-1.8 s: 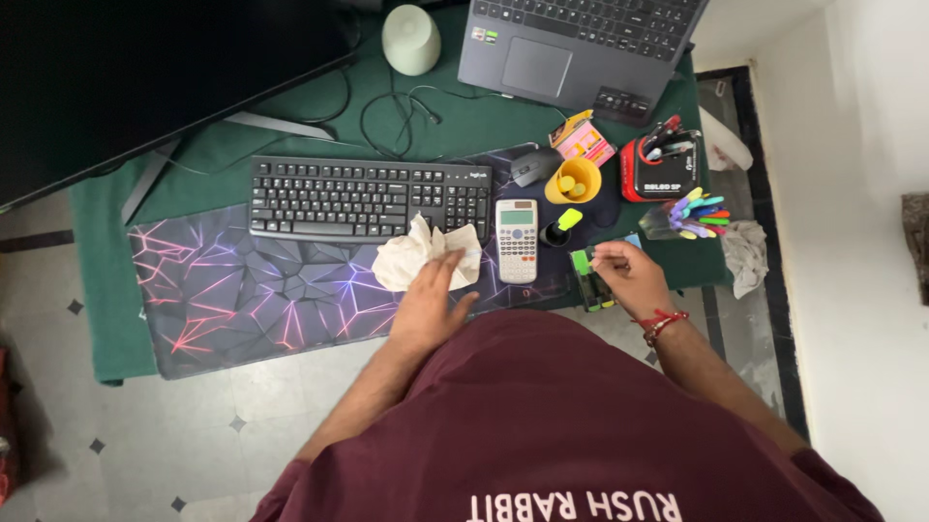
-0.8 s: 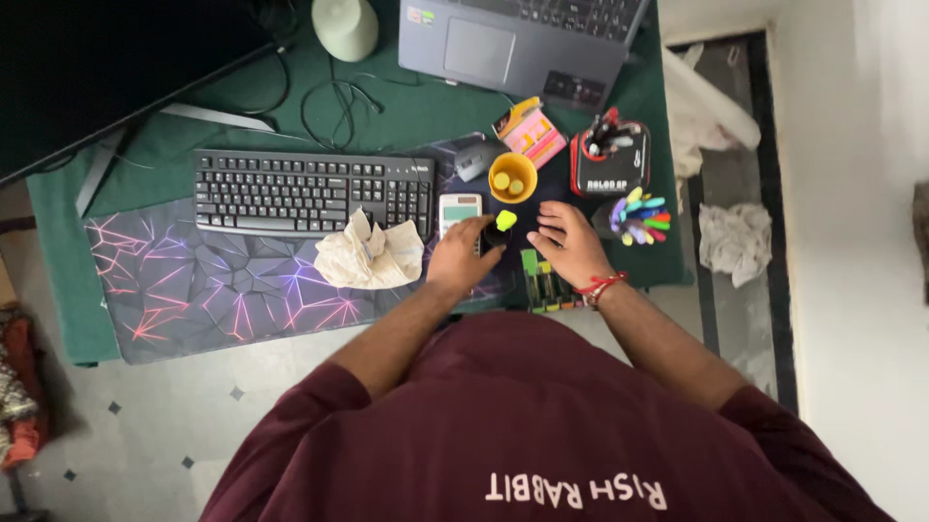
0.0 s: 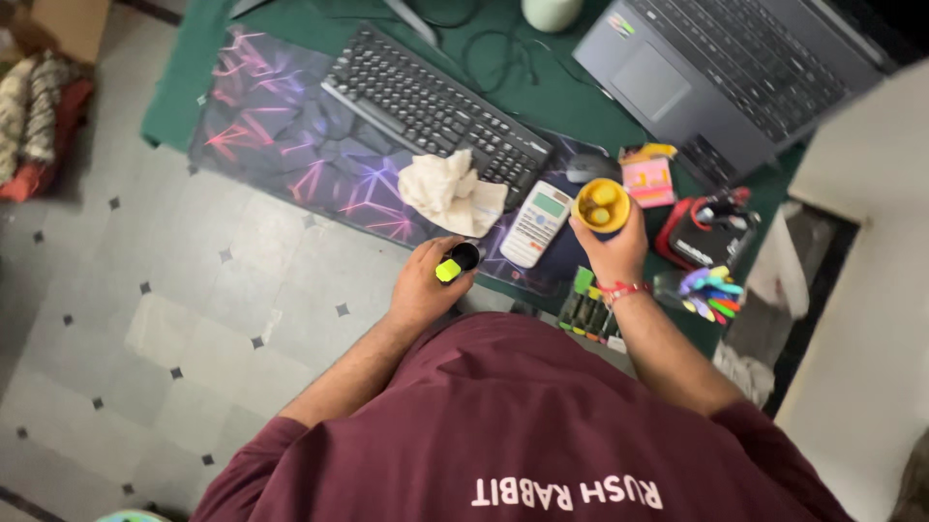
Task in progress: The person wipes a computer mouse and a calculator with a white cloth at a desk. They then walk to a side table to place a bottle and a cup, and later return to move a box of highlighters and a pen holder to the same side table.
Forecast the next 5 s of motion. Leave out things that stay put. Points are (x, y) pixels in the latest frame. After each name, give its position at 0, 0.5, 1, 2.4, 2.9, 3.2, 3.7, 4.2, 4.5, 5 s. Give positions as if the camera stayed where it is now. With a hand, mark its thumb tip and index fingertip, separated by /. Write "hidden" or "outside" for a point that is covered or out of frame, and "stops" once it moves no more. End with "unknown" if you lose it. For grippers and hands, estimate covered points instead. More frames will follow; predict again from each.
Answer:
small black bottle with neon yellow top: (459, 261) (327, 316) outside outside outside outside outside outside outside outside
yellow plastic cup: (602, 206) (335, 348) outside outside outside outside outside outside outside outside
left hand: (473, 275)/(462, 241) (394, 301)/(374, 270) (149, 364)/(116, 349) outside outside outside outside outside outside outside
right hand: (575, 220)/(614, 192) (463, 277)/(475, 235) (209, 304)/(184, 262) outside outside outside outside outside outside outside

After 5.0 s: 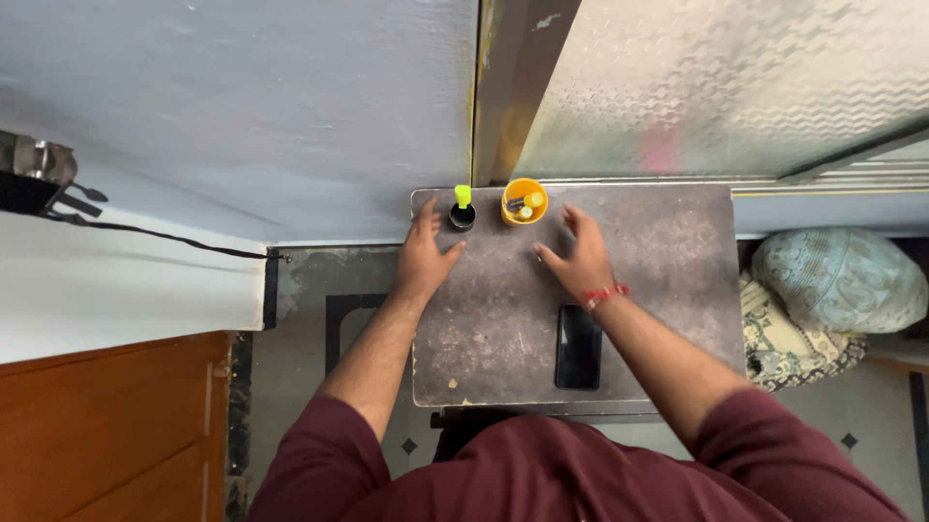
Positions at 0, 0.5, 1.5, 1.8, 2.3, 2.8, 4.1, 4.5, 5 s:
black smartphone: (578, 347) (567, 348) outside outside outside hidden hidden hidden hidden
left hand: (463, 241)/(431, 196) (414, 397)/(379, 374) outside outside outside outside outside outside outside
right hand: (538, 248)/(569, 204) (551, 347)/(570, 292) outside outside outside outside outside outside outside

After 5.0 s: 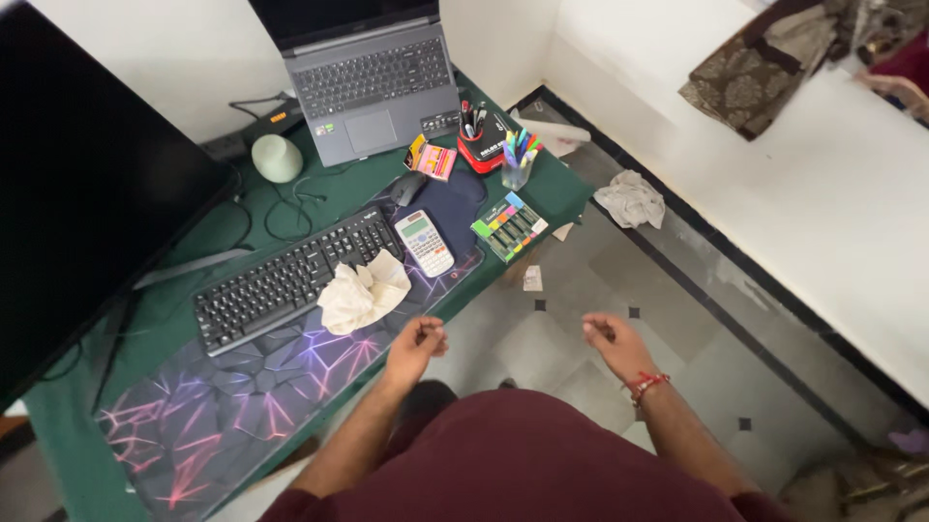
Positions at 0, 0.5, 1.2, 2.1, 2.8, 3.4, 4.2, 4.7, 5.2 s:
box of highlighters: (509, 226) (509, 226) (506, 268) (423, 395) outside outside hidden hidden hidden
left hand: (438, 333)/(440, 326) (498, 307)/(489, 288) (490, 272)/(465, 268) (436, 436)/(401, 461) outside outside unknown
right hand: (586, 330)/(584, 323) (585, 285)/(587, 267) (543, 261)/(533, 247) (438, 349)/(415, 352) outside outside unknown

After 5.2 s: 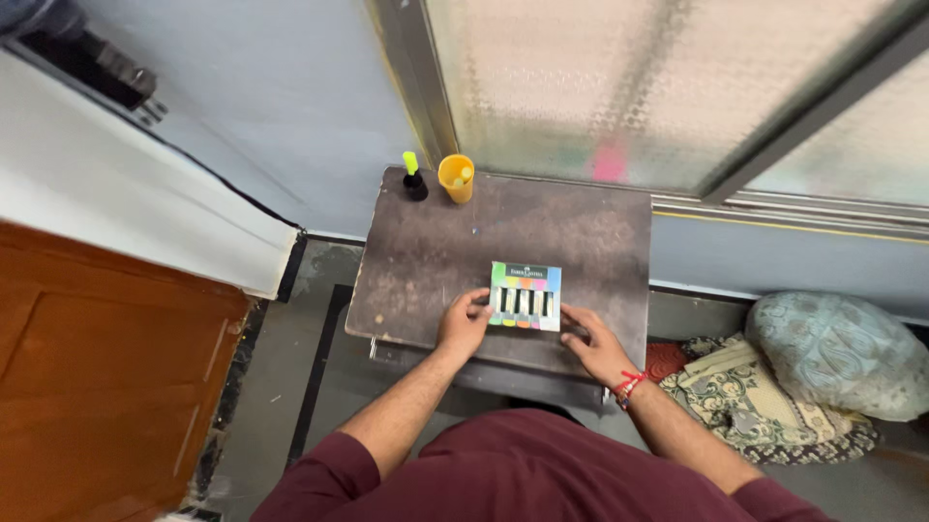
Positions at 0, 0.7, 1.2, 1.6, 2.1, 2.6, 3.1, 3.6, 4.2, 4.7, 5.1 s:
box of highlighters: (525, 296) (530, 192) (545, 225) stops
left hand: (490, 312)/(486, 295) (496, 239)/(492, 224) (485, 312)/(488, 283) (451, 363)/(466, 355) outside outside outside unknown
right hand: (565, 342)/(560, 310) (558, 259)/(559, 228) (579, 318)/(588, 287) (547, 466)/(566, 444) outside outside outside unknown

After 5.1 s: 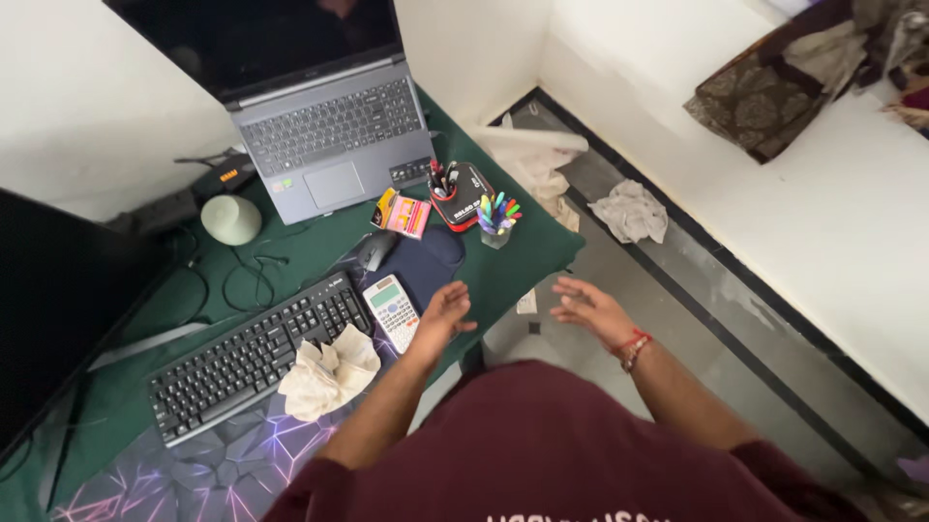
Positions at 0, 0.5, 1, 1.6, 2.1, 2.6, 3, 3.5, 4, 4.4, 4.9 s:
clear pen holder with coloured pens: (496, 222) (473, 222) (436, 231) (382, 423) outside outside outside hidden hidden hidden hidden
left hand: (462, 295)/(459, 277) (474, 253)/(452, 229) (451, 249)/(413, 241) (413, 434)/(386, 453) outside outside outside unknown
right hand: (567, 298)/(559, 281) (502, 246)/(494, 218) (460, 242)/(440, 226) (423, 400)/(392, 405) outside outside outside unknown

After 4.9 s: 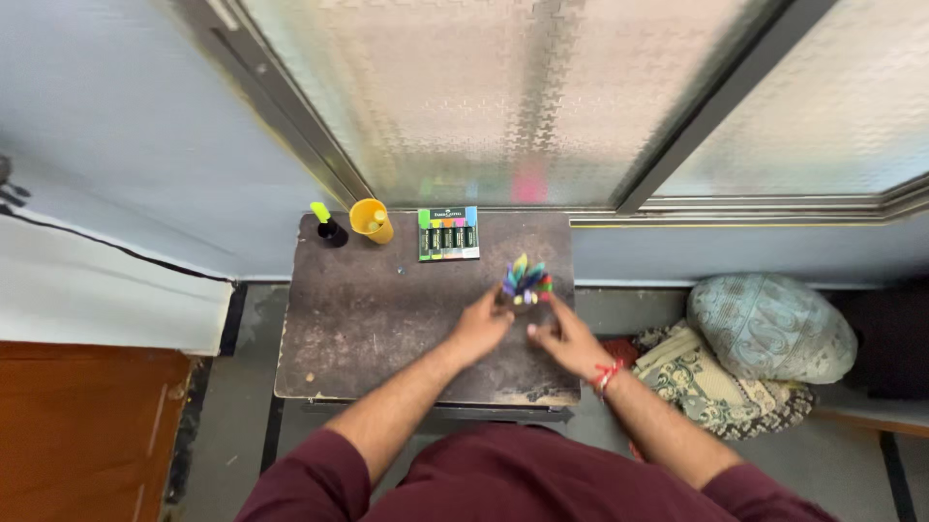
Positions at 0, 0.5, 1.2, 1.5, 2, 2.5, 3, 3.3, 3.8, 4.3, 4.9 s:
clear pen holder with coloured pens: (525, 284) (525, 242) (554, 232) (554, 232) (554, 232) hidden hidden hidden hidden hidden hidden
left hand: (509, 315)/(500, 281) (514, 260)/(505, 235) (457, 374)/(459, 362) (433, 416)/(439, 415) outside outside outside outside unknown
right hand: (533, 330)/(545, 289) (534, 274)/(547, 240) (531, 385)/(533, 358) (502, 488)/(505, 472) outside outside outside unknown

